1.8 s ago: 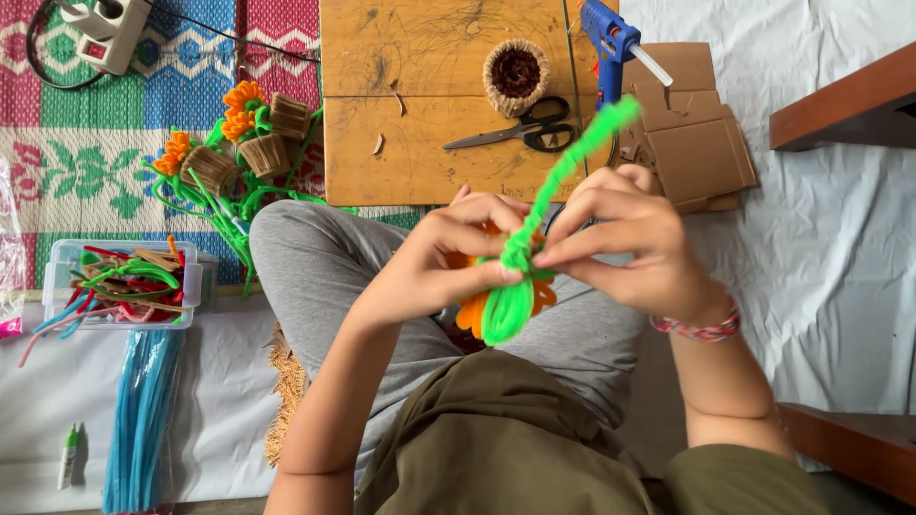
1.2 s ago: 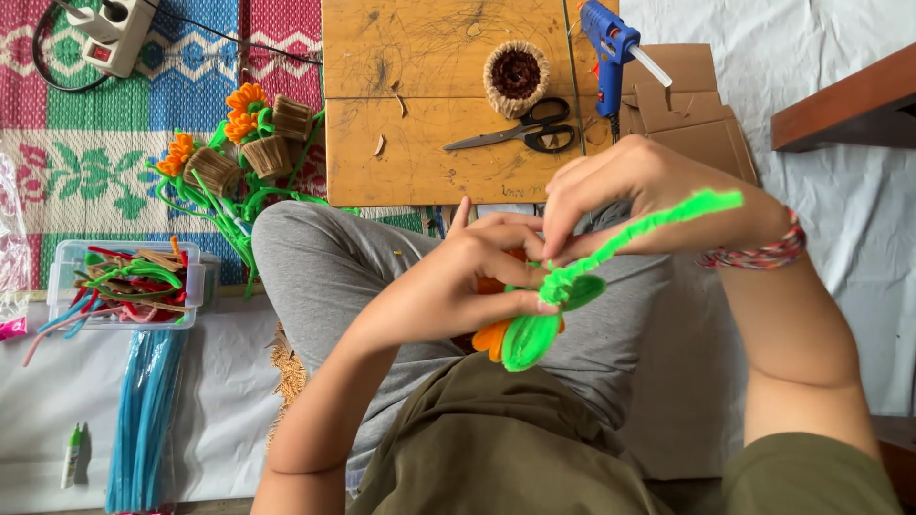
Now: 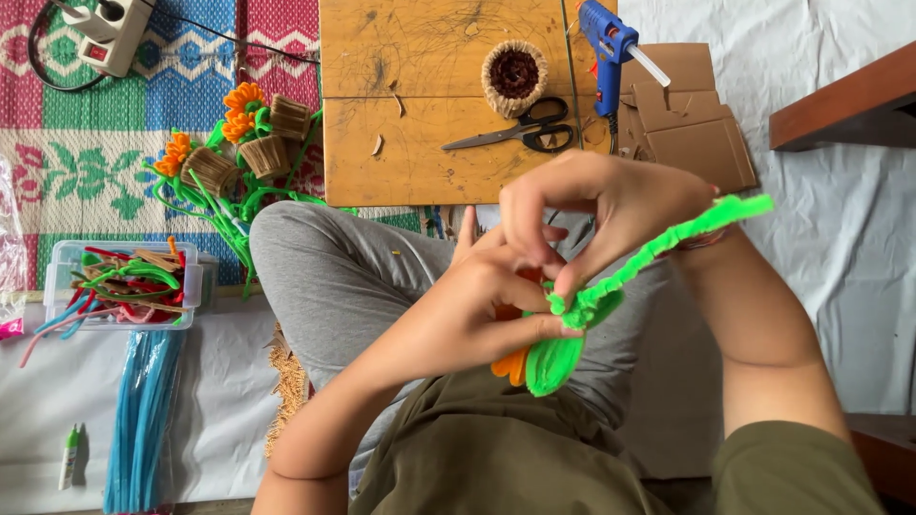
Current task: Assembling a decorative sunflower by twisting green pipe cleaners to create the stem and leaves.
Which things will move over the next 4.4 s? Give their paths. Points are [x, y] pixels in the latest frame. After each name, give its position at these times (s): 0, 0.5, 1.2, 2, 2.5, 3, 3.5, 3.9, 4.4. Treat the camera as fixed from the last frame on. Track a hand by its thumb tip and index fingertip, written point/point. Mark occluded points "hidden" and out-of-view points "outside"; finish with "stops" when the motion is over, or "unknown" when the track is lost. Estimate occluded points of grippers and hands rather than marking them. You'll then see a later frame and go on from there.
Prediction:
orange pipe-cleaner sunflower with green stem and leaves: [555, 320] [521, 237] [496, 187] [524, 208] [532, 202] [530, 189] [539, 223] [542, 258] [551, 301]
left hand: [564, 338]/[543, 342] [528, 250]/[529, 236] [493, 197]/[499, 198] [528, 229]/[534, 219] [534, 225]/[536, 223] [532, 210]/[539, 201] [534, 243]/[548, 231] [543, 272]/[539, 278] [557, 309]/[564, 308]
right hand: [565, 305]/[554, 262] [546, 194]/[512, 178] [515, 221]/[522, 219] [547, 227]/[558, 227] [551, 210]/[564, 209] [553, 202]/[563, 198] [565, 217]/[572, 204] [569, 246]/[571, 224] [572, 284]/[569, 269]

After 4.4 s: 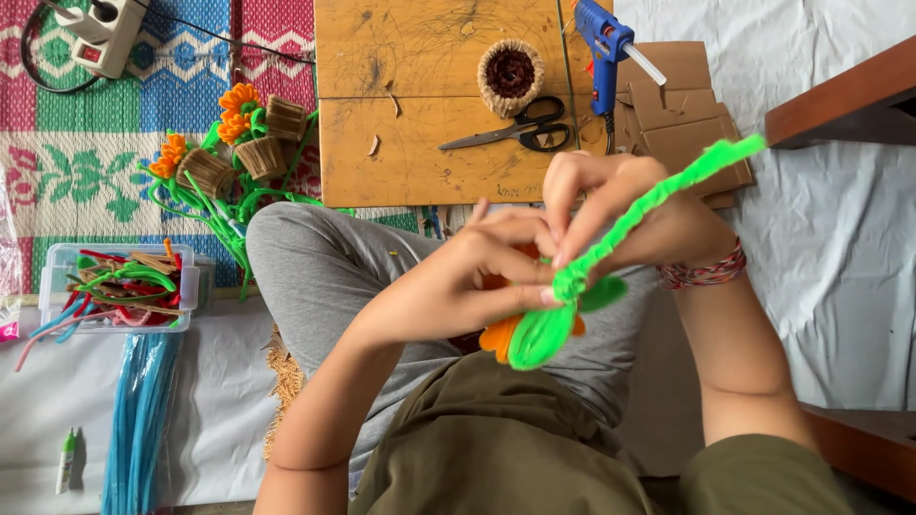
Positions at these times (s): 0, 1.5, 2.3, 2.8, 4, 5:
orange pipe-cleaner sunflower with green stem and leaves: [550, 300] [521, 267] [526, 228] [537, 150] [501, 143] [536, 136]
left hand: [555, 308]/[562, 307] [505, 228]/[543, 242] [471, 185]/[505, 209] [514, 191]/[498, 188] [482, 180]/[499, 179] [525, 200]/[526, 178]
right hand: [571, 283]/[568, 268] [526, 209]/[516, 206] [570, 214]/[546, 190] [531, 200]/[529, 176] [515, 180]/[550, 193] [523, 165]/[540, 131]

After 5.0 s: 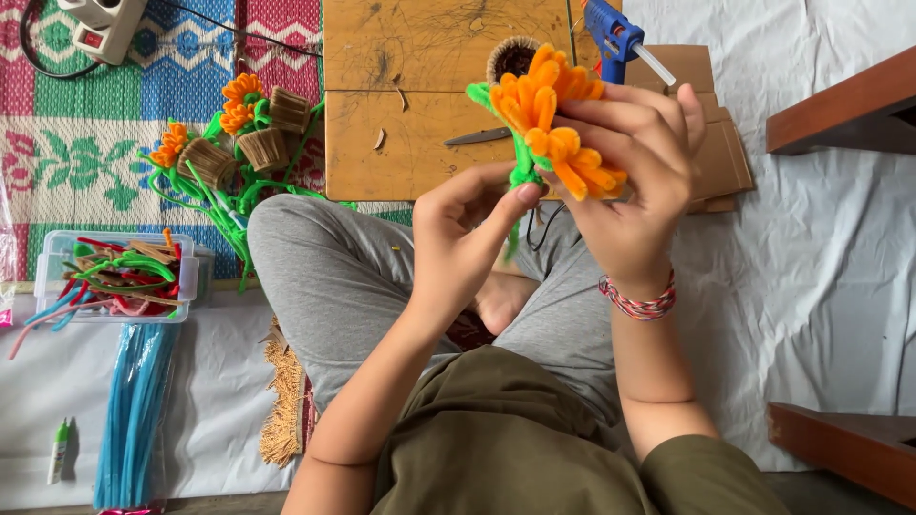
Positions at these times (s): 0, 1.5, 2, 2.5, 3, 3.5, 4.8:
orange pipe-cleaner sunflower with green stem and leaves: [544, 132] [525, 128] [540, 134] [544, 139] [514, 120] [525, 119] [553, 124]
left hand: [531, 197]/[533, 175] [514, 200]/[524, 175] [529, 198]/[534, 171] [535, 200]/[530, 170] [507, 189]/[511, 168] [523, 192]/[519, 168] [507, 156]/[503, 157]
right hand: [531, 161]/[549, 127] [548, 171]/[601, 144] [559, 166]/[576, 173] [558, 172]/[568, 200] [549, 165]/[582, 177] [558, 192]/[571, 192] [543, 179]/[563, 143]

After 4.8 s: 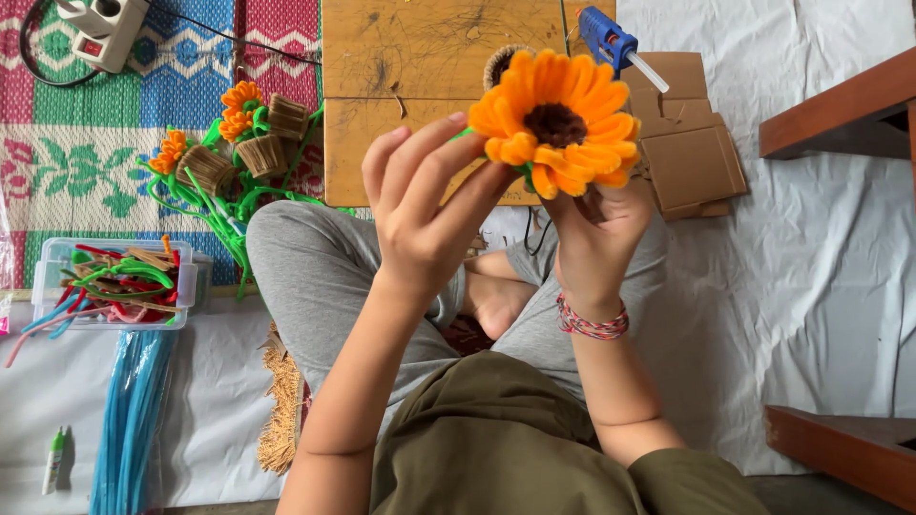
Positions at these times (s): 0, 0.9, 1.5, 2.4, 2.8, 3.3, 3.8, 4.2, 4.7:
orange pipe-cleaner sunflower with green stem and leaves: [552, 129] [564, 130] [553, 122] [497, 128] [497, 138] [499, 140] [486, 99] [509, 101] [509, 112]
left hand: [508, 160]/[503, 161] [512, 167]/[510, 173] [497, 134]/[498, 143] [511, 188]/[509, 149] [507, 200]/[514, 168] [495, 193]/[503, 171] [466, 143]/[505, 128] [481, 143]/[507, 158] [513, 168]/[527, 180]
right hand: [542, 183]/[562, 148] [541, 181]/[564, 156] [532, 163]/[542, 144] [527, 171]/[537, 154] [529, 182]/[534, 175] [526, 182]/[537, 176] [535, 169]/[560, 154] [528, 141]/[582, 75] [557, 116]/[586, 115]

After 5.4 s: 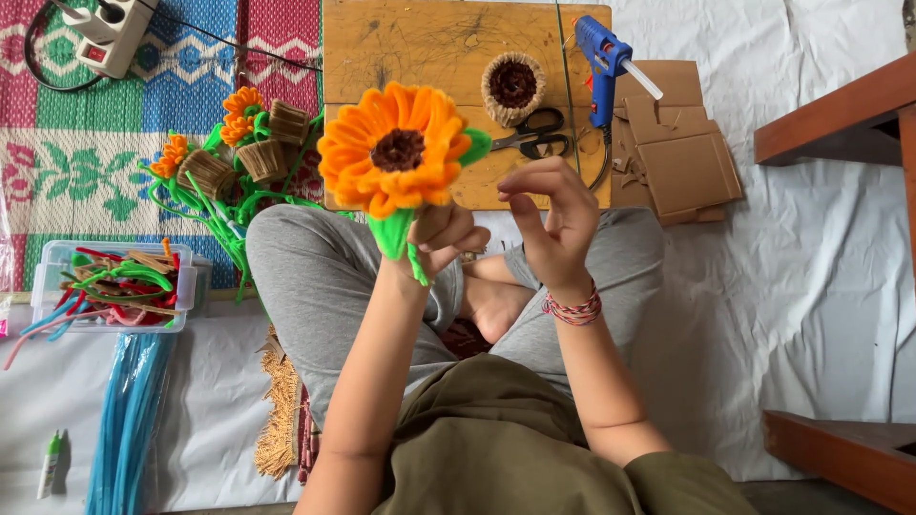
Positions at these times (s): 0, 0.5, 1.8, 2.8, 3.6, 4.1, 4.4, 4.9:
orange pipe-cleaner sunflower with green stem and leaves: [399, 160] [445, 119] [468, 131] [530, 133] [514, 142] [527, 130] [530, 113] [476, 95]
left hand: [389, 158]/[412, 206] [463, 174]/[487, 173] [483, 178]/[494, 191] [520, 184]/[537, 179] [519, 181]/[502, 175] [514, 179]/[515, 174] [532, 180]/[517, 153] [486, 148]/[491, 145]
right hand: [513, 193]/[498, 190] [516, 170]/[515, 137] [487, 187]/[498, 185] [521, 188]/[529, 162] [519, 177]/[513, 174] [531, 174]/[521, 158] [529, 168]/[526, 160] [562, 159]/[556, 152]

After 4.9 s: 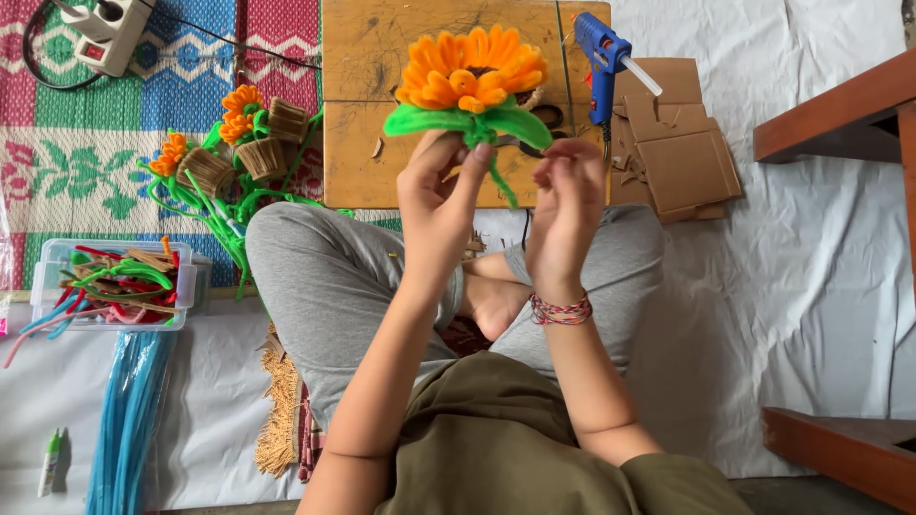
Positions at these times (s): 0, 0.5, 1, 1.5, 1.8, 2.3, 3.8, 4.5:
orange pipe-cleaner sunflower with green stem and leaves: [472, 92] [506, 97] [530, 112] [533, 113] [559, 126] [564, 132] [566, 143] [552, 141]
left hand: [483, 145]/[489, 142] [496, 154]/[498, 130] [520, 170]/[517, 142] [534, 180]/[532, 152] [540, 187]/[541, 170] [524, 177]/[533, 178] [481, 157]/[517, 181] [498, 157]/[502, 159]
right hand: [560, 155]/[554, 149] [522, 166]/[546, 146] [533, 159]/[559, 151] [537, 202]/[541, 175] [552, 185]/[552, 160] [558, 175]/[551, 166] [549, 186]/[553, 168] [541, 188]/[541, 168]

